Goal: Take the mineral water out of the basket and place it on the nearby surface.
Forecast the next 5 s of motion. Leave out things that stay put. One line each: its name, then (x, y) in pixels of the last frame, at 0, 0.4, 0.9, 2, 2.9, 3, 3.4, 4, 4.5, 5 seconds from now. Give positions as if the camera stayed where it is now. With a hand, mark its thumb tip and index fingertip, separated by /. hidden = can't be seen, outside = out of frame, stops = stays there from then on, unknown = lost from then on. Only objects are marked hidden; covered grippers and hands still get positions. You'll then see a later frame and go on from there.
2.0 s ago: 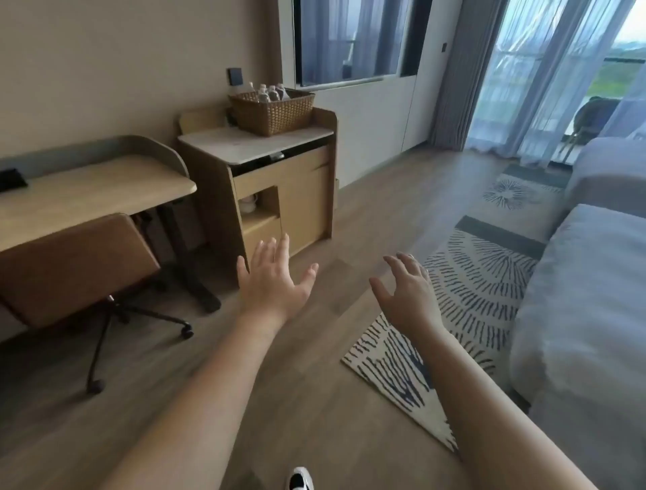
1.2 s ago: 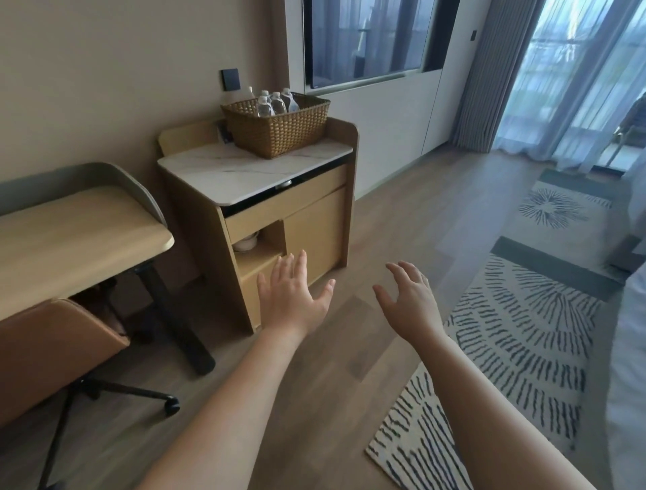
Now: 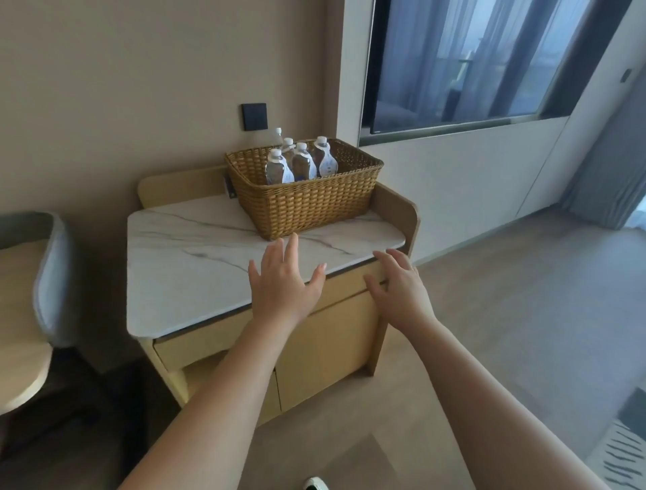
clear water bottle with blue label: (277, 171) (277, 171) (277, 171) (270, 155) (127, 208) (129, 220) (134, 231) stops
clear water bottle with blue label: (303, 165) (303, 165) (303, 165) (303, 149) (175, 187) (172, 200) (167, 215) (173, 215) stops
white paper bottle neck tag: (287, 174) (287, 174) (287, 174) (279, 145) (140, 192) (143, 205) (140, 215) (149, 225) stops
white paper bottle neck tag: (312, 168) (312, 168) (312, 168) (311, 154) (189, 193) (186, 207) (181, 221) (186, 212) stops
left hand: (321, 262)/(292, 232) (295, 174)/(272, 156) (285, 161)/(264, 139) (277, 145)/(258, 136) (139, 195)/(109, 187) (141, 209)/(112, 201) (149, 223)/(119, 212) (142, 181)/(107, 167) (261, 146)/(241, 130) (303, 148)/(287, 140)
right hand: (366, 274)/(375, 249) (326, 183)/(330, 168) (308, 155)/(315, 140) (293, 148)/(299, 132) (162, 183)/(172, 169) (158, 197)/(168, 182) (155, 213)/(162, 195) (171, 180)/(179, 167) (283, 153)/(288, 145) (327, 150)/(332, 141)

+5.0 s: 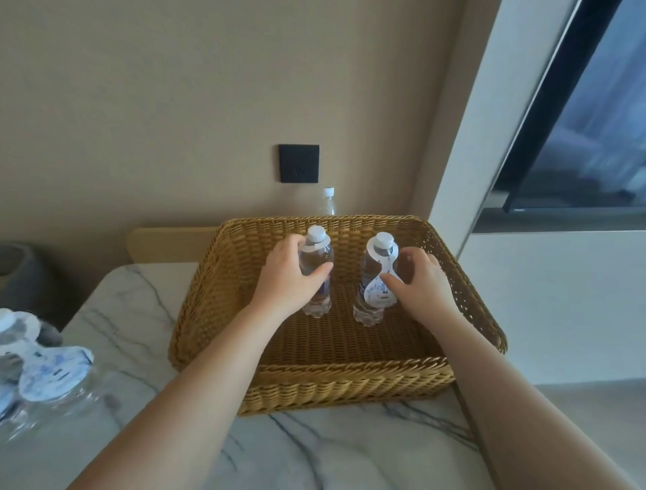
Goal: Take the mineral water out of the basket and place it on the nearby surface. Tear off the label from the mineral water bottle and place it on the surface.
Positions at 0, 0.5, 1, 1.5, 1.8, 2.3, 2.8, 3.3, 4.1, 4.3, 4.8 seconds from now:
clear water bottle with blue label: (316, 272) (316, 274) (304, 271) (165, 241) (5, 309) (6, 453) (27, 454) (14, 458) stops
clear water bottle with blue label: (376, 279) (375, 281) (359, 266) (272, 226) (141, 264) (100, 418) (134, 415) (127, 422) (136, 427) (135, 428) (127, 440)
white paper bottle neck tag: (306, 248) (305, 252) (287, 250) (127, 242) outside hidden hidden hidden outside stops
white paper bottle neck tag: (382, 285) (379, 288) (368, 275) (286, 248) (135, 302) (80, 461) (123, 444) (124, 449) (156, 434) (156, 447) (141, 443)
left hand: (329, 263)/(307, 236) (335, 268)/(313, 237) (324, 256)/(298, 232) (186, 215)/(149, 183) outside (11, 439)/outside (46, 436)/outside (11, 480)/outside (116, 436)/(95, 408) (119, 435)/(97, 412) (118, 441)/(87, 423)
right hand: (381, 273)/(401, 249) (356, 267)/(389, 243) (346, 249)/(368, 230) (253, 206)/(279, 177) (62, 255)/(117, 199) (11, 438)/(66, 382) (75, 436)/(113, 379) (85, 468)/(131, 367) (151, 433)/(162, 421) (171, 430)/(161, 439) (160, 427)/(148, 441)

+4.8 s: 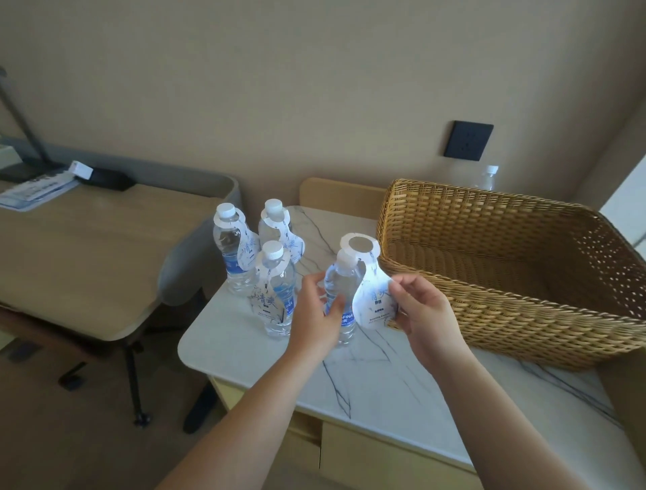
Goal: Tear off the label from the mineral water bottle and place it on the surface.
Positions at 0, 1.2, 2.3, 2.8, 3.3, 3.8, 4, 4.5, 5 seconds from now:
white paper bottle neck tag: (264, 297) (264, 297) (264, 297) (264, 297) (269, 298) (269, 283) (270, 271) (336, 289) (509, 405)
white paper bottle neck tag: (372, 292) (503, 403) (589, 435) stops
left hand: (345, 293)/(329, 275) (441, 426)/(427, 373) (411, 385)/(404, 365) (261, 296)/(252, 283) (266, 286)/(265, 256) (265, 290)/(262, 254) (266, 292)/(263, 256) (274, 289)/(271, 245) (437, 402)/(442, 348)
right hand: (389, 284)/(388, 286) (489, 434)/(492, 414) (455, 384)/(462, 361) (301, 330)/(305, 309) (276, 313)/(283, 321) (284, 287)/(284, 284) (287, 273)/(284, 271) (352, 299)/(351, 299) (534, 423)/(536, 417)

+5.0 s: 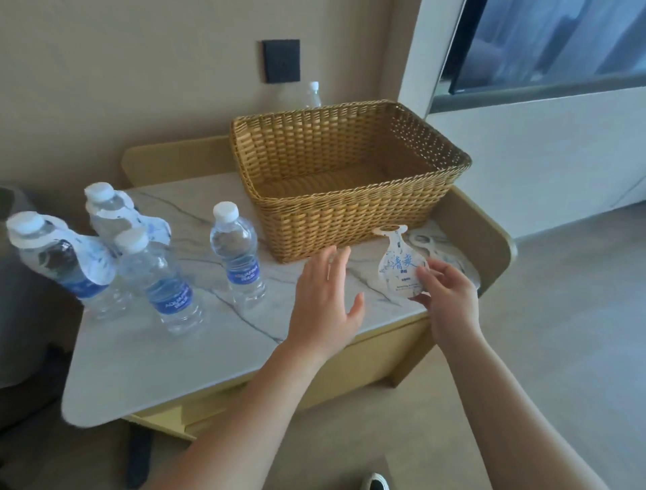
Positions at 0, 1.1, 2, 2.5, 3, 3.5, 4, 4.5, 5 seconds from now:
clear water bottle with blue label: (69, 267) (69, 267) (69, 267) (69, 267) (69, 267) (69, 267) (69, 277) (81, 285) (81, 285)
clear water bottle with blue label: (161, 282) (161, 282) (161, 282) (200, 264) (224, 255) stops
clear water bottle with blue label: (237, 255) (237, 255) (237, 255) (263, 257) (283, 251) stops
white paper bottle neck tag: (89, 254) (89, 254) (89, 254) (89, 254) (89, 254) (89, 254) (93, 269) (76, 264) (51, 234)
white paper bottle neck tag: (401, 266) (437, 257) (437, 259) (437, 259) (437, 259) hidden hidden hidden hidden
left hand: (358, 292)/(344, 250) (413, 299)/(372, 267) (193, 283)/(107, 271) (222, 266)/(181, 234) (201, 251)/(151, 220) (68, 250)/(5, 227) (73, 265)/(51, 233) (76, 275)/(64, 245) (87, 271)/(48, 234)
right hand: (418, 267)/(418, 263) (453, 264)/(452, 256) (244, 267)/(260, 215) (243, 264)/(268, 218) (243, 238)/(283, 183) (87, 281)/(97, 249) (77, 284)/(94, 246) (91, 248)/(77, 248) (84, 211)/(70, 208)

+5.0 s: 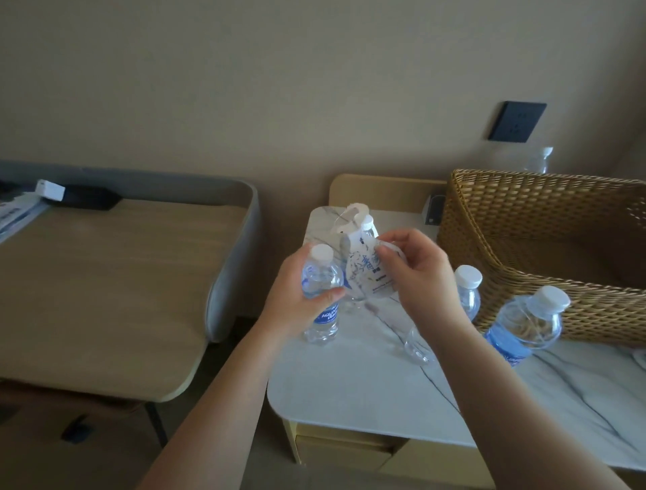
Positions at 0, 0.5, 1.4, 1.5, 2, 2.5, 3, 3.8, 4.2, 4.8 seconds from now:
clear water bottle with blue label: (358, 248) (358, 248) (358, 248) (358, 248) (358, 248) (358, 248) (358, 248) (358, 248) (359, 254) (354, 269)
white paper bottle neck tag: (367, 263) outside outside outside outside outside outside hidden hidden hidden
white paper bottle neck tag: (376, 263) (376, 263) (376, 263) (376, 263) (376, 263) (376, 263) (376, 263) (376, 256) (363, 268) (369, 236)
left hand: (344, 289)/(327, 249) (560, 284)/(550, 248) (633, 342)/outside (631, 342)/outside (631, 344)/outside outside (464, 294)/(448, 259) (340, 234)/(345, 217) (352, 250)/(357, 226) (354, 248)/(358, 228)
right hand: (381, 245)/(379, 242) outside outside outside outside outside (542, 322)/(531, 291) (371, 258)/(378, 237) (374, 257)/(371, 255) (387, 219)/(381, 218)

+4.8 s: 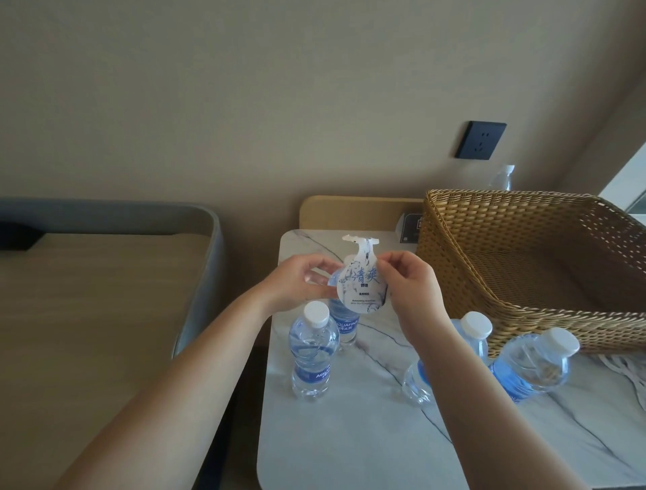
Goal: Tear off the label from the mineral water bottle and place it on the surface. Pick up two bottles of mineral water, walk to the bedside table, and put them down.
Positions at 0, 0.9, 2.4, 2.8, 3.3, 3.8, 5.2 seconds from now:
clear water bottle with blue label: (345, 313) (340, 299) (340, 299) (340, 299) (340, 299) (340, 299) hidden
clear water bottle with blue label: (449, 356) (449, 356) (449, 356) (449, 356) (449, 356) (451, 356) outside
clear water bottle with blue label: (531, 366) (531, 366) (531, 366) (531, 366) (529, 376) (524, 377) outside
white paper bottle neck tag: (361, 280) outside outside outside stops
left hand: (346, 293)/(347, 269) (628, 336)/(623, 287) outside outside (493, 354)/(459, 314) (497, 356)/(459, 321) outside
right hand: (381, 261)/(375, 260) outside outside outside/(635, 360) (536, 381)/(536, 326) (507, 384)/(540, 351) unknown

